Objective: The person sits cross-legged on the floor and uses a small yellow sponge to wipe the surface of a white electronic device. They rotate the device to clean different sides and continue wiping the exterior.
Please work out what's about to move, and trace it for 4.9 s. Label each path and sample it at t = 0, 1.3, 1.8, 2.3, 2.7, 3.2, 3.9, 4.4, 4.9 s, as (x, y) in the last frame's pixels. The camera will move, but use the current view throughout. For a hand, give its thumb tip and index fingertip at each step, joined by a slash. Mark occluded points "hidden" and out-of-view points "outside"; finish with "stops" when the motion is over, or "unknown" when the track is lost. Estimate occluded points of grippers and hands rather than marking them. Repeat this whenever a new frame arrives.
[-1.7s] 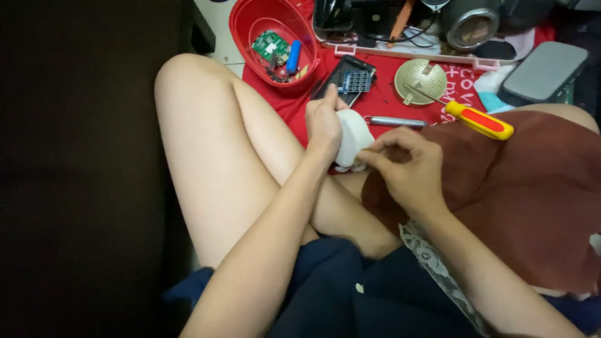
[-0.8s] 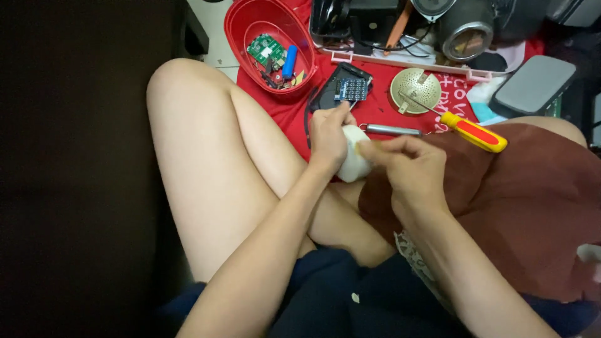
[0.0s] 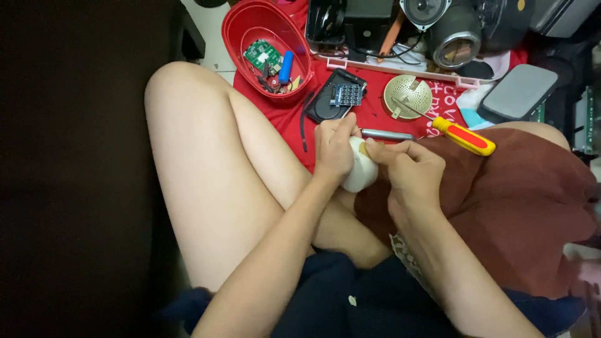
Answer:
white round folding electronic device: (361, 165) (353, 161) (359, 170) (357, 164) (351, 150) (341, 144) (346, 149) (350, 154) (352, 153)
small yellow sponge: (363, 148) (361, 166) (357, 155) (359, 164) (358, 168) (356, 154) (351, 159) (356, 146) (357, 155)
left hand: (352, 113)/(359, 142) (345, 111)/(351, 140) (357, 120)/(361, 149) (355, 117)/(359, 145) (331, 108)/(344, 126) (322, 106)/(334, 117) (324, 110)/(338, 124) (337, 111)/(349, 128) (339, 110)/(350, 129)
right hand: (368, 142)/(380, 149) (362, 161)/(375, 163) (362, 151)/(377, 148) (358, 162)/(373, 164) (356, 167)/(370, 163) (350, 151)/(363, 147) (351, 153)/(362, 157) (358, 133)/(367, 142) (360, 143)/(369, 152)

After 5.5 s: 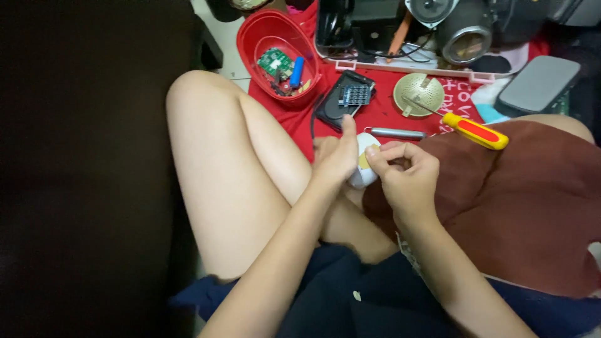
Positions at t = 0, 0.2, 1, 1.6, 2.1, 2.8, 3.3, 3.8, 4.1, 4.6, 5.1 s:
white round folding electronic device: (364, 160) (352, 159) (388, 145) (380, 151) stops
small yellow sponge: (364, 161) (359, 162) (422, 153) (400, 167) (396, 159) (393, 161) (395, 163) stops
left hand: (346, 116)/(322, 143) (350, 125)/(341, 148) (415, 196)/(372, 146) (407, 185)/(369, 152) (403, 191)/(370, 156) (398, 185)/(368, 157) (397, 185)/(368, 155) (401, 183)/(370, 155) (403, 186)/(371, 156) stops
right hand: (366, 148)/(376, 156) (362, 152)/(374, 159) (417, 170)/(425, 153) (398, 170)/(401, 172) (402, 162)/(396, 161) (401, 169)/(391, 162) (404, 172)/(394, 165) (405, 168)/(395, 162) (405, 166)/(396, 162) (407, 170)/(397, 167) (404, 167)/(394, 167)

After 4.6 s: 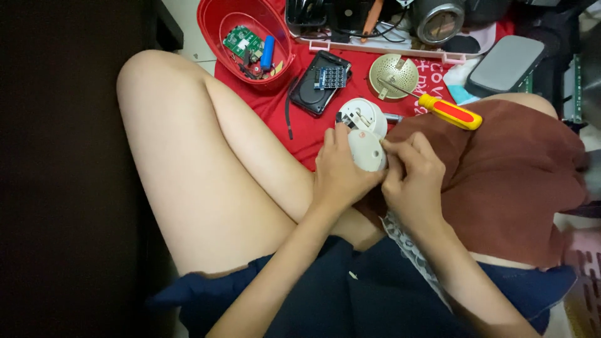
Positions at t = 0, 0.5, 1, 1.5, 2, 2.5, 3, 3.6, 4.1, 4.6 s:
small yellow sponge: (381, 142) (379, 142) (379, 138) (375, 151) (384, 136) (384, 143) (376, 137) (369, 131) (369, 133) (373, 137)
left hand: (384, 168)/(352, 138) (386, 169)/(350, 136) (379, 169)/(352, 138) (379, 161)/(348, 136) (383, 165)/(351, 138) (387, 170)/(351, 137) (384, 166)/(348, 132) (390, 175)/(348, 131) stops
right hand: (390, 148)/(379, 146) (387, 146)/(377, 146) (386, 142)/(378, 140) (384, 160)/(373, 157) (390, 141)/(383, 136) (393, 153)/(381, 146) (385, 142)/(375, 140) (378, 135)/(375, 136) (378, 139)/(373, 139) (383, 142)/(379, 147)

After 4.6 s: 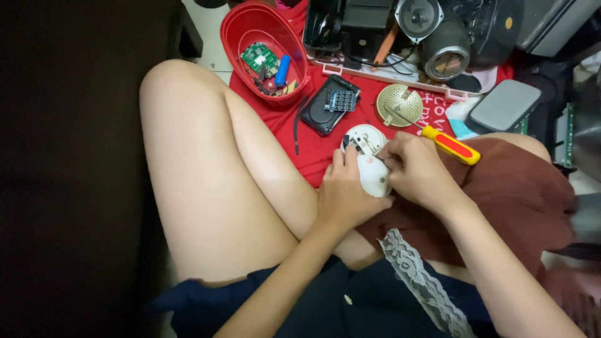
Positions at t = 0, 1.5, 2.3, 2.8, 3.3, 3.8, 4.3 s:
small yellow sponge: (379, 158) (376, 156) (380, 159) (378, 160) (378, 159) (373, 156) (366, 166)
right hand: (388, 163)/(384, 168) (388, 162)/(389, 163) (389, 165)/(389, 167) (385, 166)/(386, 169) (386, 165)/(382, 165) (382, 160)/(377, 161) (375, 170)/(369, 170)

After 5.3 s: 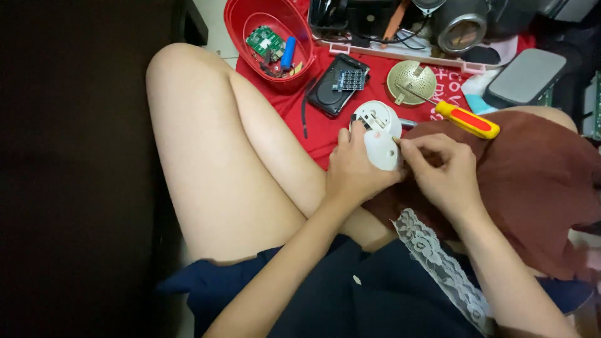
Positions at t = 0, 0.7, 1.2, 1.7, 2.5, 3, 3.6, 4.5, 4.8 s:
small yellow sponge: (396, 141) (395, 155) (394, 149) (385, 151) (394, 142) (387, 135) (393, 140) (399, 154) (400, 159)
left hand: (404, 171)/(366, 135) (400, 172)/(358, 140) (400, 175)/(362, 140) (396, 167)/(358, 139) (402, 176)/(363, 141) stops
right hand: (403, 146)/(401, 146) (399, 148)/(405, 153) (395, 140)/(402, 144) (383, 152)/(392, 157) (392, 136)/(401, 144) (391, 133)/(399, 139) (391, 133)/(401, 144) (393, 144)/(405, 153) (395, 148)/(407, 157)

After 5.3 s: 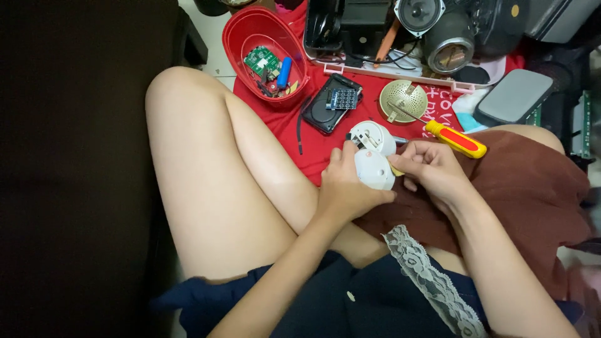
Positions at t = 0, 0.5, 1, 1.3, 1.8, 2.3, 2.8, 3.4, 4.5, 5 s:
small yellow sponge: (395, 170) (396, 170) (394, 170) (394, 171) (395, 171) (395, 171) (395, 169) (392, 164) (394, 165) (388, 156)
right hand: (392, 159)/(401, 168) (391, 160)/(403, 170) (391, 161)/(400, 170) (392, 160)/(401, 169) (390, 160)/(400, 170) (391, 158)/(400, 169) (390, 158)/(400, 169) (389, 156)/(396, 164) (394, 156)/(401, 165) (389, 151)/(392, 145)

